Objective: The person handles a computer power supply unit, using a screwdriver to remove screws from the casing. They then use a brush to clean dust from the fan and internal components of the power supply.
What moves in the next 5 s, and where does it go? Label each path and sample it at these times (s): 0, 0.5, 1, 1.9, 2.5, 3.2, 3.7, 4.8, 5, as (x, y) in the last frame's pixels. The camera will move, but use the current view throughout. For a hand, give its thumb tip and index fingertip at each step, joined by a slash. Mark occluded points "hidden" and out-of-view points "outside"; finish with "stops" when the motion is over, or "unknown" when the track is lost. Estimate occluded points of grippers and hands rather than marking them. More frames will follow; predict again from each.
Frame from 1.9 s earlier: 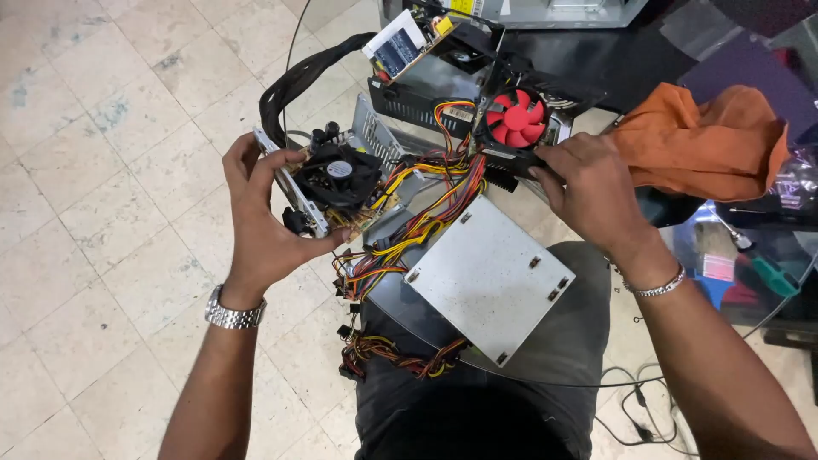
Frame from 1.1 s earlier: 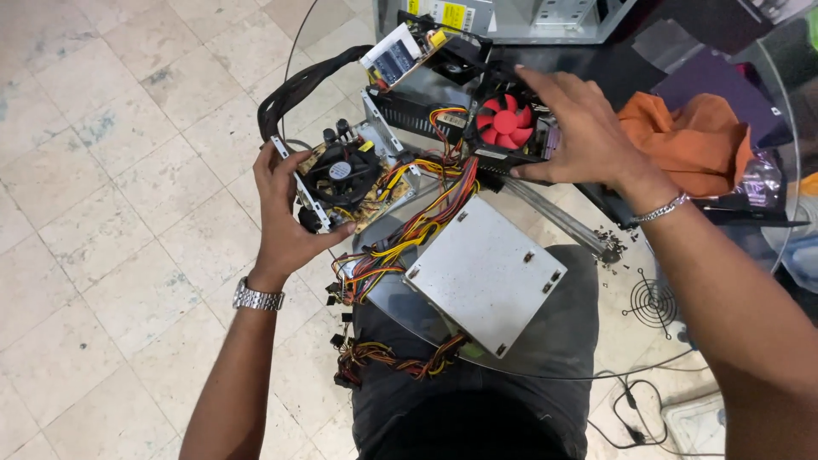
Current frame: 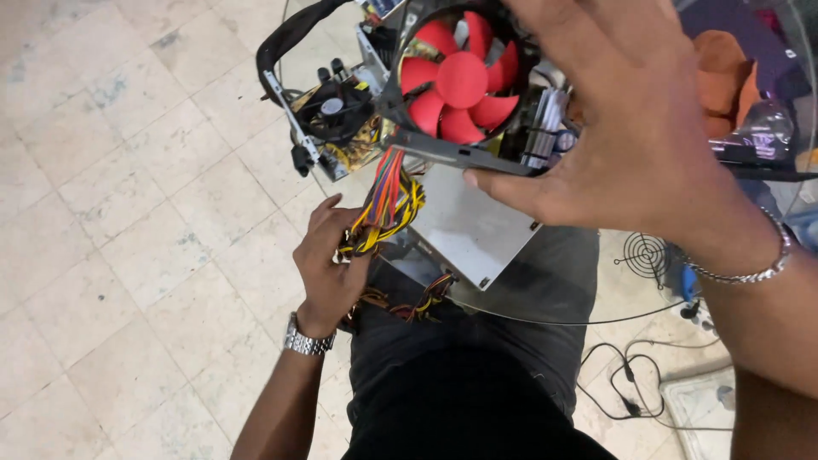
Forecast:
open black power supply unit: (479, 83) (574, 105) (645, 137) (501, 202) (515, 200) stops
red cooling fan: (461, 79) (648, 49) (689, 115) (517, 199) stops
thick multicolored cable bundle: (381, 211) (434, 255) (481, 273) (547, 295) (524, 311) (560, 310) (582, 306) (589, 294) (593, 289)
thin wire bundle with black connectors: (396, 304) (396, 304) (396, 304) (396, 304) (396, 304) (396, 304) (410, 345) (395, 310) (392, 303)
left hand: (371, 231)/(369, 219) (342, 322)/(376, 288) (417, 353)/(443, 282) (571, 364)/(576, 317) (543, 364)/(538, 371) (447, 353)/(461, 343) (400, 449)/(405, 414) (441, 327)/(423, 290) (432, 306)/(427, 304)
right hand: (463, 166)/outside (574, 161)/(580, 145) (615, 207)/(671, 54) (529, 240)/(465, 159) (610, 313)/(616, 360) (549, 391)/(516, 405) (573, 358)/(529, 370) (577, 335)/(606, 375) (607, 338)/(608, 320)

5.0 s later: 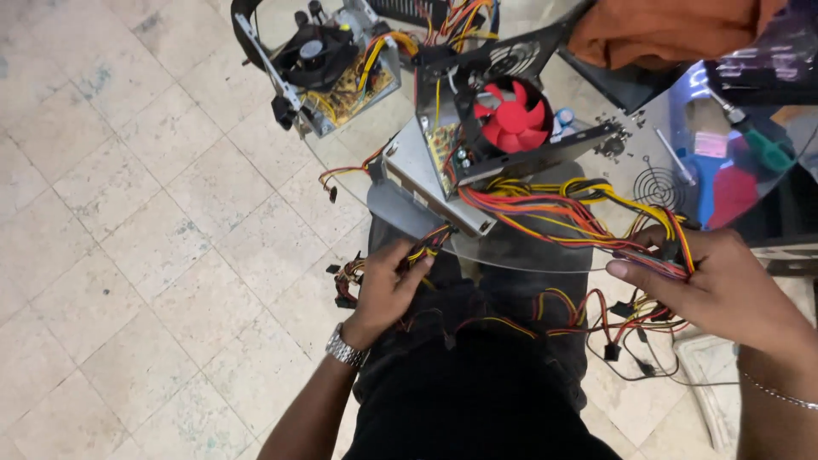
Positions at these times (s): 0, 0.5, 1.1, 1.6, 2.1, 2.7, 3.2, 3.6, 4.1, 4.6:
open black power supply unit: (511, 118) (511, 118) (515, 117) (503, 124) (506, 157) (474, 135) (483, 125) (482, 125) (489, 129) (485, 118)
red cooling fan: (511, 116) (511, 116) (515, 105) (506, 114) (512, 152) (491, 120) (498, 107) (488, 112) (495, 116) (494, 108)
thick multicolored cable bundle: (601, 227) (607, 228) (571, 292) (536, 221) (536, 221) (536, 221) (536, 221) (589, 225) (667, 8) (556, 66)
thin wire bundle with black connectors: (390, 262) (371, 221) (345, 182) stops
left hand: (430, 258)/(425, 258) (389, 246)/(387, 219) (503, 217)/(443, 49) (426, 97)/(403, 51) (415, 121)/(403, 94) (477, 238)/(444, 204) (453, 192)/(465, 88) (462, 186)/(462, 110) (482, 195)/(465, 118) (376, 211)/(320, 130)
right hand: (618, 274)/(618, 256) (660, 250)/(669, 211) (668, 347)/(639, 289) (587, 131)/(569, 78) (555, 184)/(593, 126) (515, 58)/(495, 18) (639, 193)/(664, 127) (586, 274)/(605, 271) outside (691, 13)/(656, 2)

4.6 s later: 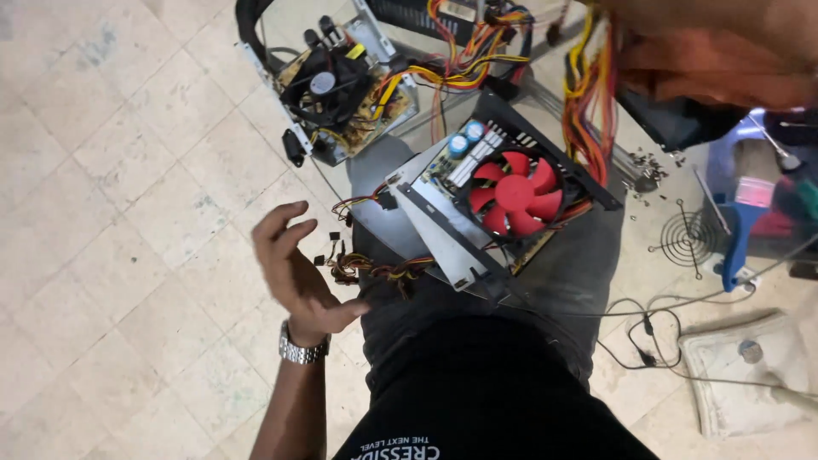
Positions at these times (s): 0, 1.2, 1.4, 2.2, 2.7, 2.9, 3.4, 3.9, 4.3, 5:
open black power supply unit: (505, 198) (505, 198) (505, 198) (489, 203) (543, 179) (575, 166) (572, 172) (595, 180) (585, 191) (574, 190)
red cooling fan: (514, 194) (514, 194) (514, 194) (501, 198) (554, 172) (583, 157) (581, 167) (598, 172) (592, 182) (576, 181)
thick multicolored cable bundle: (588, 89) (637, 46) stops
thin wire bundle with black connectors: (377, 268) (363, 217) (360, 206) (376, 148) stops
left hand: (384, 309)/(328, 221) (350, 118)/(381, 104) (345, 141)/(397, 88) (474, 294)/(409, 190) (500, 277)/(445, 162) (510, 251)/(467, 133) (515, 234)/(500, 188) (552, 254)/(547, 221) (579, 263)/(576, 233) (589, 278)/(583, 253)
right hand: (754, 38)/(714, 20) (567, 297)/(562, 219) (586, 303)/(603, 237) (471, 301)/(580, 228) (511, 287)/(620, 218) (546, 301)/(707, 220) (577, 274)/(638, 193) (564, 310)/(640, 269) (582, 303)/(627, 264) (603, 275)/(617, 248)

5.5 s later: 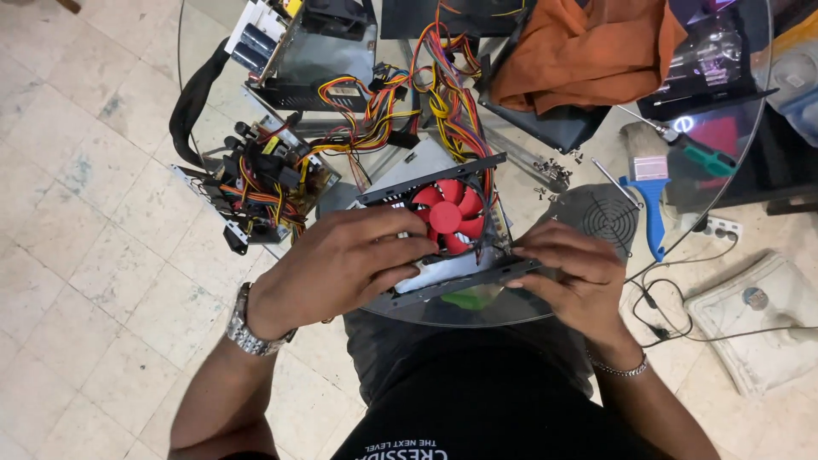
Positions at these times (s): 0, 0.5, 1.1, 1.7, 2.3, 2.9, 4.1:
open black power supply unit: (441, 227) (445, 226) (444, 225) (423, 195) (416, 183) (418, 176) (406, 191)
red cooling fan: (445, 217) (429, 220) (384, 239) (365, 228) stops
green-handled screwdriver: (683, 143) (683, 143) (683, 143) (683, 143) (683, 143) (683, 143) (722, 190)
left hand: (422, 267)/(434, 248) (402, 253)/(406, 243) (388, 279)/(390, 272) (473, 264)/(455, 240) (499, 231)/(505, 204) (512, 225)/(505, 199) (582, 313)/(576, 304)
right hand: (507, 287)/(514, 256) (513, 285)/(516, 255) (510, 273)/(516, 253) (499, 226)/(508, 203) (511, 219)/(517, 206) (512, 220)/(519, 196) (726, 208)/(726, 191)

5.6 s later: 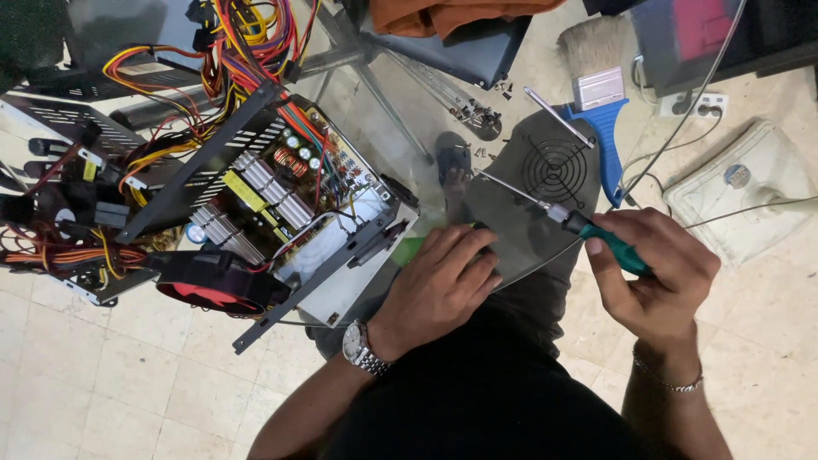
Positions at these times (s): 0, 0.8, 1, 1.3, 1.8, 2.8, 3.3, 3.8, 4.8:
green-handled screwdriver: (578, 225) (570, 230) (570, 260) (581, 256) (577, 280) (564, 280) (567, 304) (644, 275) (553, 228)
left hand: (499, 272)/(490, 262) (494, 269)/(486, 249) (476, 257)/(469, 231) (479, 264)/(480, 251) (488, 291)/(445, 301) (486, 277)/(450, 295) (492, 291)/(477, 278) (505, 314)/(497, 304) (476, 302)/(473, 286)
right hand: (593, 234)/(595, 227) (588, 237)/(588, 230) (590, 262)/(589, 251) (606, 269)/(629, 225) (607, 294)/(630, 256) (569, 295)/(564, 268) (576, 312)/(565, 293) (634, 281)/(653, 267) (551, 236)/(562, 223)

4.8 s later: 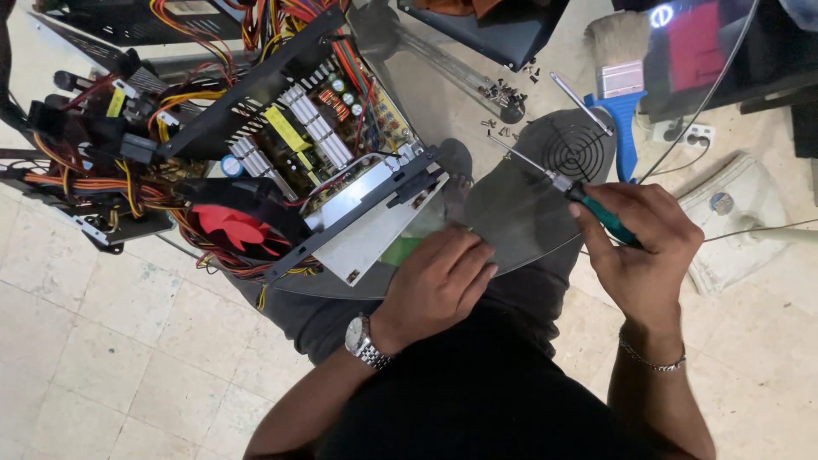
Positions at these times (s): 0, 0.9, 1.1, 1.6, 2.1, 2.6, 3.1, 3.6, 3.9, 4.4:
green-handled screwdriver: (578, 194) (612, 301) (614, 304) (608, 294) (604, 301) (599, 310) (544, 305) (532, 283) (524, 287) (519, 293)
left hand: (495, 268)/(492, 253) (486, 254)/(513, 258) (491, 255)/(509, 259) (484, 249)/(500, 247) (486, 260)/(502, 260) (491, 300)/(459, 286) (448, 187)/(419, 166) (447, 185)/(419, 165) (442, 181)/(420, 144) (418, 162)/(416, 141)
right hand: (573, 205)/(585, 191) (606, 319)/(624, 297) (609, 319)/(627, 298) (605, 310)/(623, 289) (603, 317)/(619, 304) (619, 330)/(609, 293) (556, 335)/(557, 296) (540, 317)/(544, 278) (520, 325)/(546, 277) (524, 327)/(516, 308)

